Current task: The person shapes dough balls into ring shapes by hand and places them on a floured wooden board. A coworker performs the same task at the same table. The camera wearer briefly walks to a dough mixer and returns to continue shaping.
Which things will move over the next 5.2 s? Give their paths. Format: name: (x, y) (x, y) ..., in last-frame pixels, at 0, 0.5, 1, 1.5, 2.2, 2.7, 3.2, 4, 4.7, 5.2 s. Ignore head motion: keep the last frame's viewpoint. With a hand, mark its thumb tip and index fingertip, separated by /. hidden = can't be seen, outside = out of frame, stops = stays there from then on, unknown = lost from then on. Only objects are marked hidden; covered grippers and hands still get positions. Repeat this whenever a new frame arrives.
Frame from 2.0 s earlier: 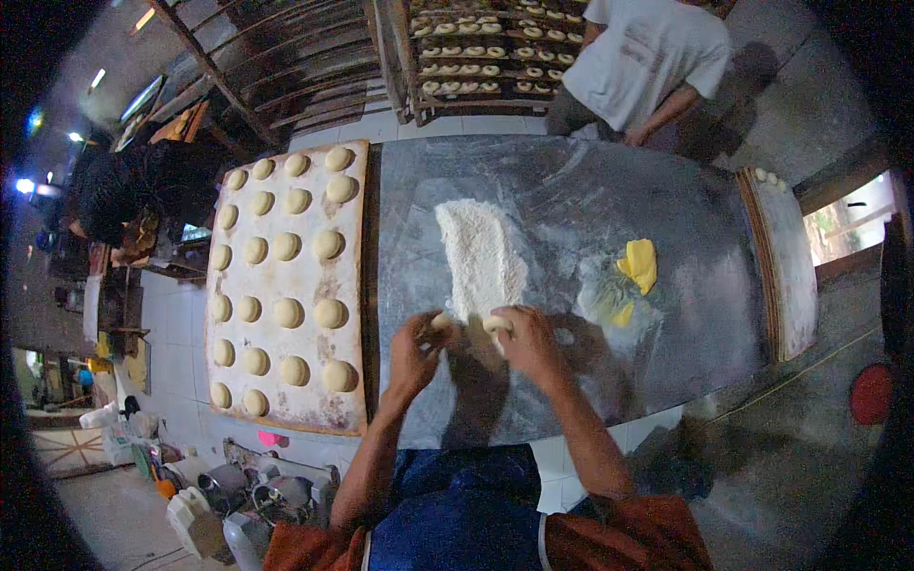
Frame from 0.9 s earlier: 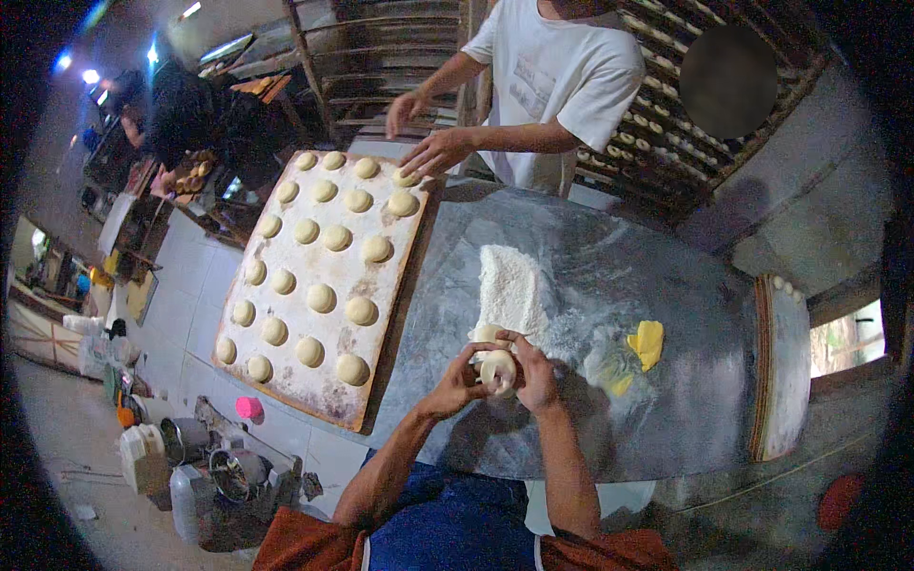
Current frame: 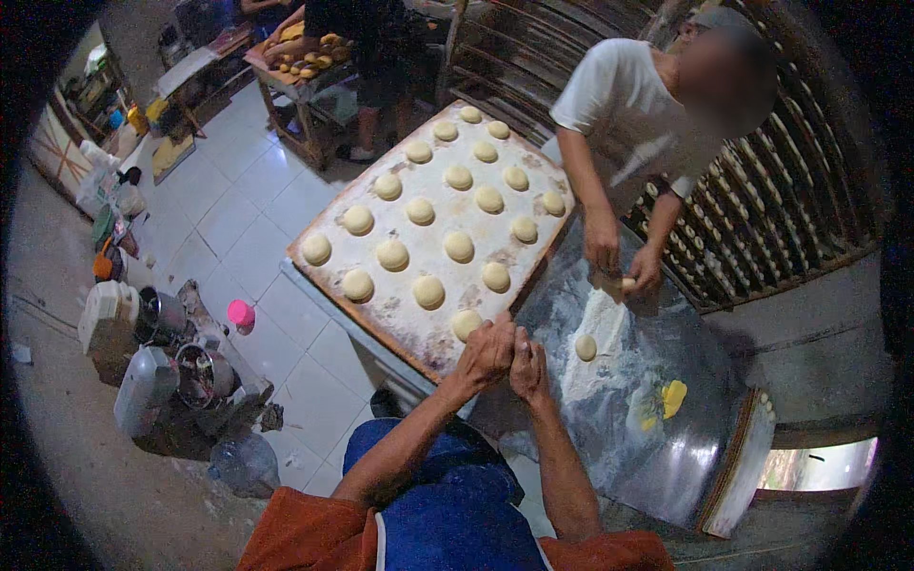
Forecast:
dough piece: (519, 370) (476, 366) (456, 373) (459, 364) (438, 359) stops
dough ball: (427, 291) (427, 291) (427, 291) (427, 291) (427, 289) (572, 364) stops
dough piece: (466, 324) (466, 324) (466, 324) (466, 324) (470, 331) (585, 380) (596, 374) (554, 359) (493, 352) (441, 345)
left hand: (502, 323)/(497, 336) (468, 344)/(464, 348) (444, 342)/(446, 357) (440, 338)/(435, 340) (422, 297)/(410, 283) (580, 372)/(577, 356) (595, 372)/(589, 368) (540, 335)/(538, 348) (487, 318)/(484, 333) (447, 328)/(436, 330)
right hand: (509, 341)/(509, 336) (471, 351)/(470, 369) (465, 369)/(463, 381) (450, 369)/(461, 371) (463, 342)/(470, 322) (589, 385)/(598, 378) (591, 381)/(610, 369) (570, 347)/(549, 357) (504, 334)/(495, 346) (438, 339)/(446, 341)

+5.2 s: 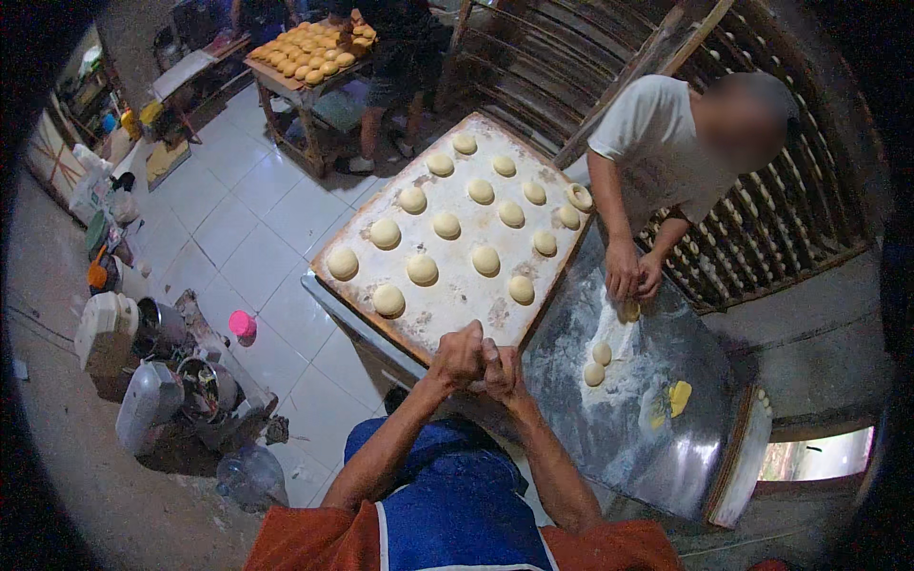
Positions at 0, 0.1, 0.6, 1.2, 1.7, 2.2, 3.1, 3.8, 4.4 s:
dough piece: (479, 357) (469, 356) (440, 337) stops
dough piece: (388, 300) (388, 300) (388, 300) (374, 286) (609, 351) (598, 372) stops
dough piece: (521, 288) (521, 288) (521, 288) (509, 288) (617, 379) (619, 382) (583, 369) (548, 354) (524, 351)
left hand: (483, 340)/(471, 342) (476, 341)/(466, 342) (419, 307)/(416, 309) (397, 300)/(385, 286) (612, 355)/(613, 335) (624, 384)/(618, 379) (587, 357)/(580, 356) (541, 332)/(543, 342) (526, 331)/(521, 342)
right hand: (478, 352)/(481, 353) (464, 360)/(472, 343) (453, 344)/(477, 314) (505, 299)/(519, 285) (614, 383)/(620, 376) (618, 390)/(633, 377) (596, 358)/(577, 359) (568, 343)/(551, 351) (543, 343)/(534, 348)

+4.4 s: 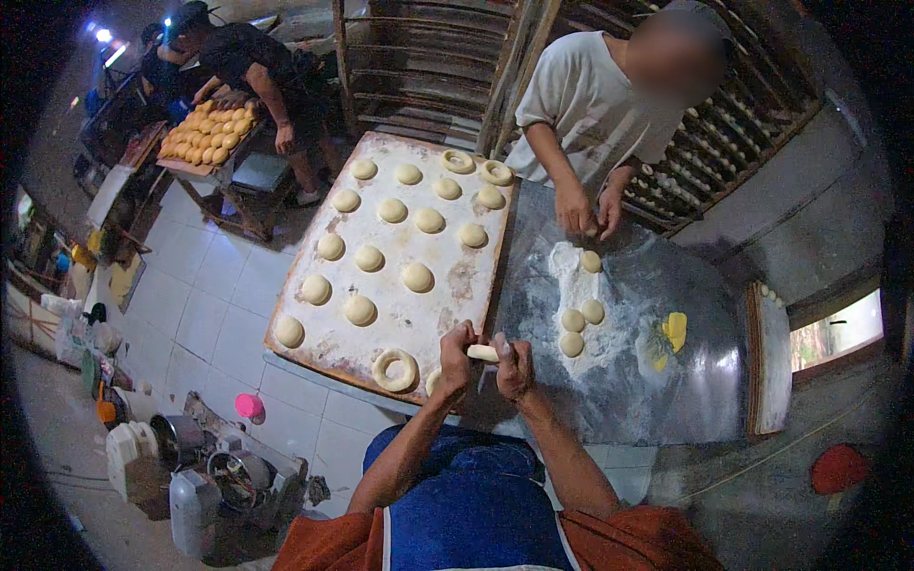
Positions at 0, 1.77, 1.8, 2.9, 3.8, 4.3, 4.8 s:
dough piece: (571, 344) (587, 335) (586, 334) (551, 331) (483, 336) (449, 344) (405, 321)
dough piece: (483, 353) (451, 333) stops
left hand: (476, 332)/(478, 343) (581, 338)/(575, 330) (582, 337)/(577, 329) (529, 323)/(534, 326) (464, 321)/(465, 330) (425, 321)/(433, 335) (392, 313)/(384, 311)
right hand: (490, 343)/(490, 347) (585, 344)/(600, 321) (586, 345)/(600, 321) (566, 309)/(552, 320) (485, 323)/(477, 340) (450, 328)/(443, 340) (429, 301)/(434, 272)

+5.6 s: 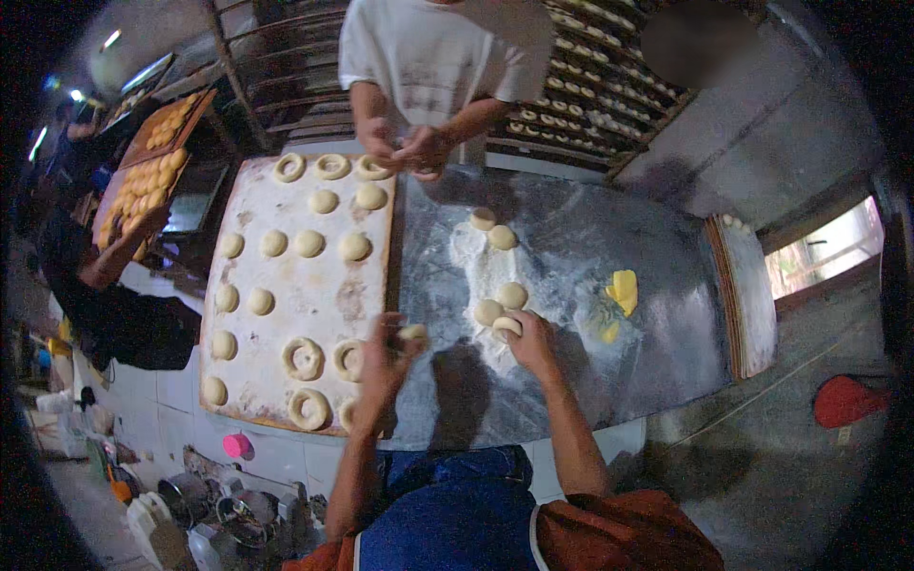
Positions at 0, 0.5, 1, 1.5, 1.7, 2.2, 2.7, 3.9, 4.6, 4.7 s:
dough ball: (411, 335) (449, 340) (482, 343) stops
dough piece: (507, 327) (517, 327) (537, 337) (566, 329) (576, 326) (598, 320) (631, 325) (271, 410) (262, 407) (262, 407)
left hand: (412, 342)/(394, 321) (516, 330)/(509, 324) (533, 337)/(528, 319) (576, 308)/(564, 302) (558, 307)/(554, 310) (593, 307)/(587, 309) (633, 305)/(625, 314) (243, 420)/(254, 416) (219, 393)/(202, 394) (220, 385)/(202, 384)
right hand: (497, 332)/(503, 316) (523, 337)/(534, 323) (546, 337)/(539, 313) (570, 307)/(556, 312) (571, 306)/(559, 317) (609, 303)/(594, 316) (645, 314)/(627, 322) (272, 421)/(275, 403) (239, 354)/(226, 338) (239, 356)/(224, 343)

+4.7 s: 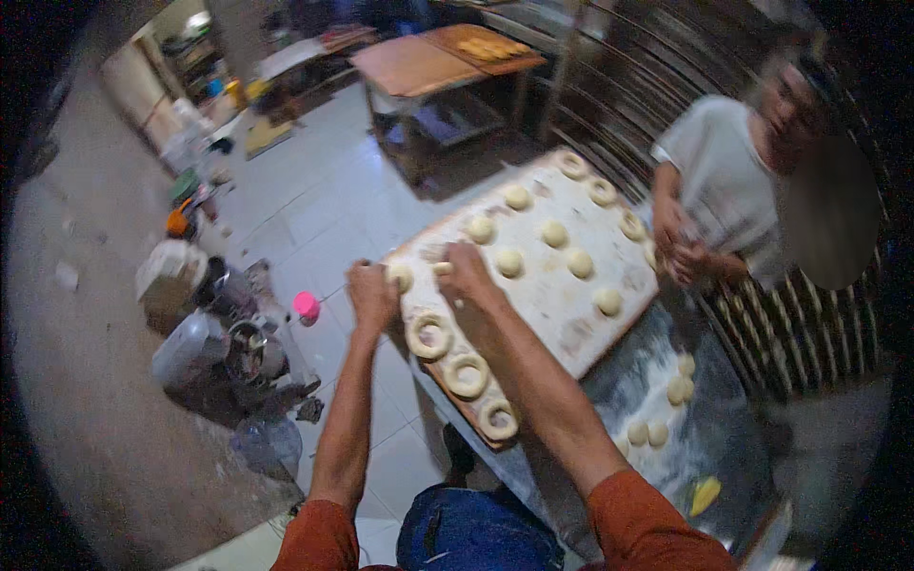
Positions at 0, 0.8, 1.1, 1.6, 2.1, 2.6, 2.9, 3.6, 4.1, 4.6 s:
dough piece: (397, 278) (634, 455) (633, 453) (633, 453) (633, 453) (633, 453) (633, 453) (633, 453) (629, 455) (647, 473)
dough piece: (444, 268) (646, 463) (659, 480) (644, 481) (626, 458) (565, 422) (528, 394) (467, 298) stops
left hand: (394, 280)/(378, 263) (644, 467)/(645, 452) (659, 480)/(655, 474) (649, 487)/(652, 465) (621, 444)/(610, 452) (553, 398)/(552, 408) (512, 368)/(513, 382) (455, 273)/(446, 272) (542, 331)/(537, 312) (645, 473)/(641, 469)
right hand: (438, 280)/(434, 258) (642, 468)/(655, 461) (652, 485)/(675, 469) (657, 467)/(643, 468) (636, 453)/(617, 453) (570, 416)/(565, 412) (539, 384)/(522, 392) (506, 318)/(529, 294) (636, 460)/(648, 451) (637, 480)/(646, 469)

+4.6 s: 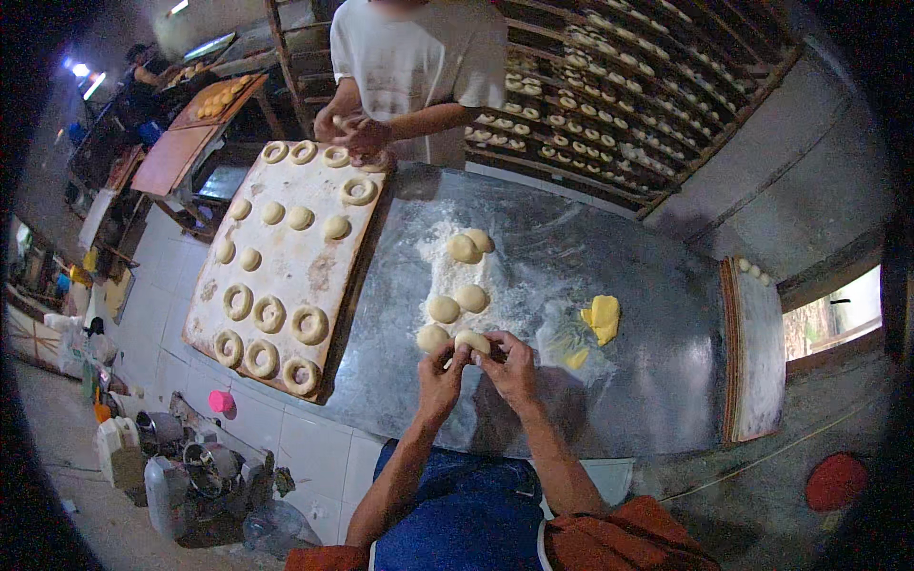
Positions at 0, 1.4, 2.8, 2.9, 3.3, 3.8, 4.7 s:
dough piece: (471, 344) (435, 342) (210, 329) (212, 332) (209, 326) (198, 329) (198, 329)
dough piece: (250, 258) (250, 258) (250, 258) (250, 258) (258, 259) (478, 333) (503, 368)
left hand: (467, 346)/(469, 344) (421, 340)/(428, 352) (188, 318)/(192, 323) (194, 324)/(193, 326) (198, 326)/(193, 322) (322, 348)/(322, 345) (488, 358)/(483, 339)
right hand: (475, 356)/(482, 341) (437, 332)/(434, 358) (216, 311)/(218, 285) (231, 288)/(232, 261) (261, 269)/(263, 258) (476, 332)/(485, 323) (500, 371)/(492, 345)

